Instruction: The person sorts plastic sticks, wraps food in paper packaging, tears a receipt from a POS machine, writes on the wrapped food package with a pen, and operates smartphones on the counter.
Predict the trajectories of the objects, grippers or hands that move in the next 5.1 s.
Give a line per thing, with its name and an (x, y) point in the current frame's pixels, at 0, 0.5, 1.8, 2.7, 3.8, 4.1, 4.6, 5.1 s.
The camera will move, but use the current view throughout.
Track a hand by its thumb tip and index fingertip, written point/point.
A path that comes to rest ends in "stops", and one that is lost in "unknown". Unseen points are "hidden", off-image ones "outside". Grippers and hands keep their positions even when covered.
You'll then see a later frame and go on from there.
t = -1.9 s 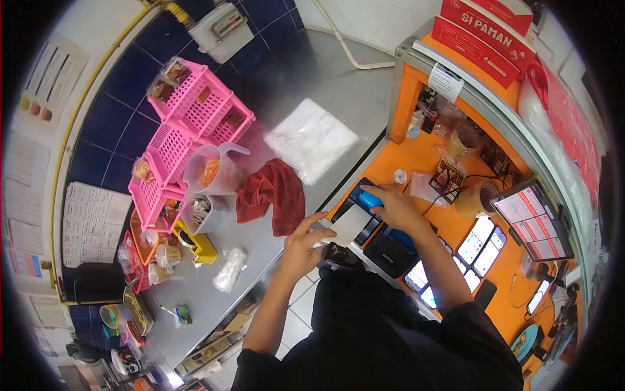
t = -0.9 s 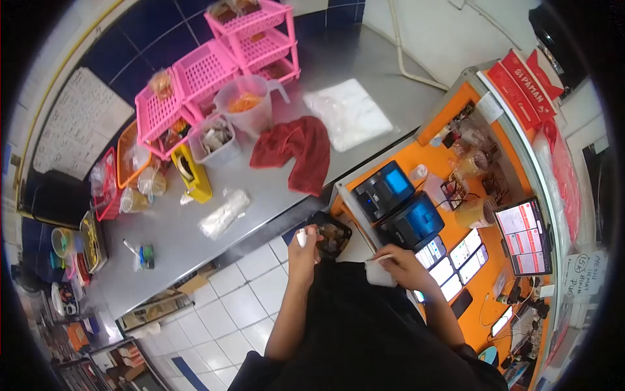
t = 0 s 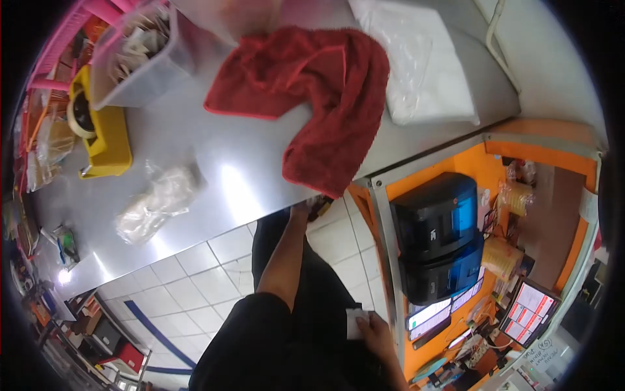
white paper receipt: (356, 324) (280, 309) (137, 214) (101, 230) (136, 218) (125, 231) (129, 222) (143, 294)
clear plastic-wrapped package: (156, 202) (156, 202) hidden hidden (165, 213) (156, 226) (158, 207) (168, 282)
left hand: (309, 191)/(313, 198) (277, 325)/(275, 319) (119, 236)/(113, 218) (56, 246)/(72, 239) (81, 220)/(93, 216) (76, 192)/(93, 188) (119, 182)/(124, 182) (144, 277)/(149, 259)
right hand: (361, 317)/(362, 316) (288, 301)/(285, 290) (141, 203)/(189, 169) (119, 211)/(133, 182) (147, 219)/(161, 200) (132, 231)/(149, 208) (135, 219)/(147, 199) (127, 316)/(111, 307)

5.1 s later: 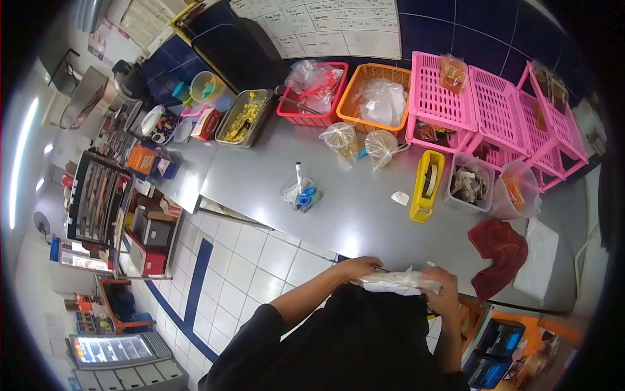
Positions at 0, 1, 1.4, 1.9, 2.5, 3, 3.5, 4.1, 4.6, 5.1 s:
white paper receipt: (395, 281) (400, 232) (396, 228) (395, 239) (409, 245) (396, 270) (388, 261) (390, 229) stops
clear plastic-wrapped package: (395, 285) (399, 234) (394, 234) (393, 246) (406, 250) (397, 273) (388, 265) (388, 232) stops
left hand: (378, 272)/(381, 266) (430, 210)/(427, 212) (422, 246)/(420, 248) (374, 257)/(361, 255) (429, 220)/(426, 228) (414, 257)/(412, 257) (358, 212)/(357, 212) (367, 173)/(368, 170) (408, 159)/(407, 145) (410, 181)/(411, 177)
right hand: (421, 284)/(422, 275) (431, 227)/(421, 229) (430, 223)/(419, 226) (429, 238)/(422, 245) (432, 240)/(424, 246) (422, 264)/(422, 263) (416, 262)/(421, 261) (406, 266)/(407, 267) (401, 263)/(403, 262) (390, 242)/(407, 234)

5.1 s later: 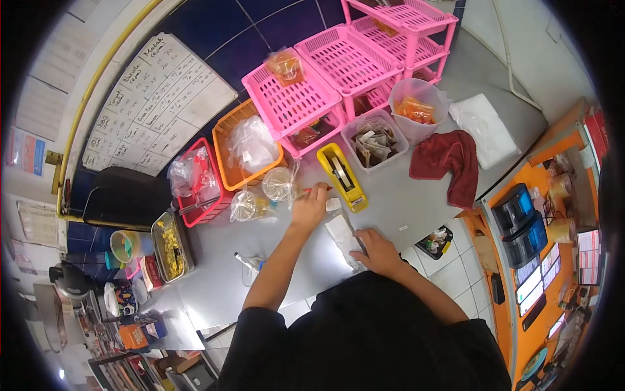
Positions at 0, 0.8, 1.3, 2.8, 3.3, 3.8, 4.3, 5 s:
white paper receipt: (345, 240) (336, 242) (338, 241) (337, 242) (367, 254) (533, 230) hidden hidden
clear plastic-wrapped package: (346, 244) (335, 258) (338, 257) (337, 256) (366, 267) (530, 232) hidden hidden
red pen: (311, 189) (310, 240) (313, 237) (306, 239) (324, 249) (344, 235) (332, 244) (311, 254)
small white paper scrap: (333, 204) (333, 204) (333, 204) (333, 204) (333, 204) hidden hidden (354, 246)
left hand: (325, 192)/(323, 187) (326, 225)/(326, 223) (326, 223)/(326, 229) (320, 228)/(323, 230) (338, 236)/(345, 238) (361, 231)/(363, 242) (345, 230)/(353, 234) (322, 252)/(330, 257)
right hand: (353, 252)/(360, 232) (337, 252)/(336, 218) (335, 245)/(337, 214) (338, 245)/(348, 211) (362, 256)/(365, 247) (541, 229)/(536, 222) (508, 229)/(501, 224) (359, 252)/(354, 246)

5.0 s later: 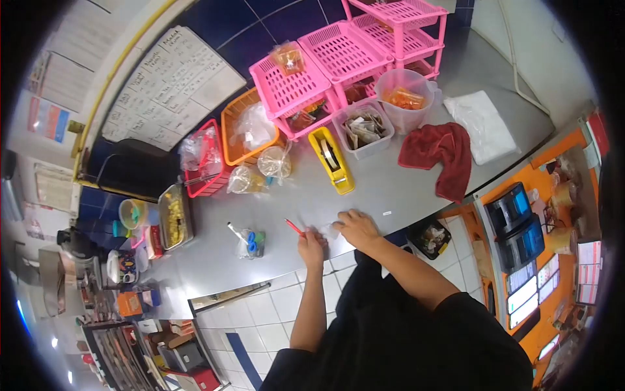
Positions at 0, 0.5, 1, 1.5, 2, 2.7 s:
red pen: (295, 228) (336, 217) (395, 206) (404, 215) (314, 199) hidden
small white paper scrap: (337, 226) (347, 223) (435, 244) hidden hidden hidden
left hand: (305, 227)/(313, 234) (341, 225)/(342, 227) (397, 209)/(390, 205) (407, 219)/(398, 217) (313, 206)/(316, 207) (344, 220)/(332, 212)
right hand: (341, 231)/(337, 225) (349, 229)/(352, 224) (436, 249)/(439, 251) (434, 249)/(433, 250) (441, 246)/(439, 246) (451, 277)/(451, 275)

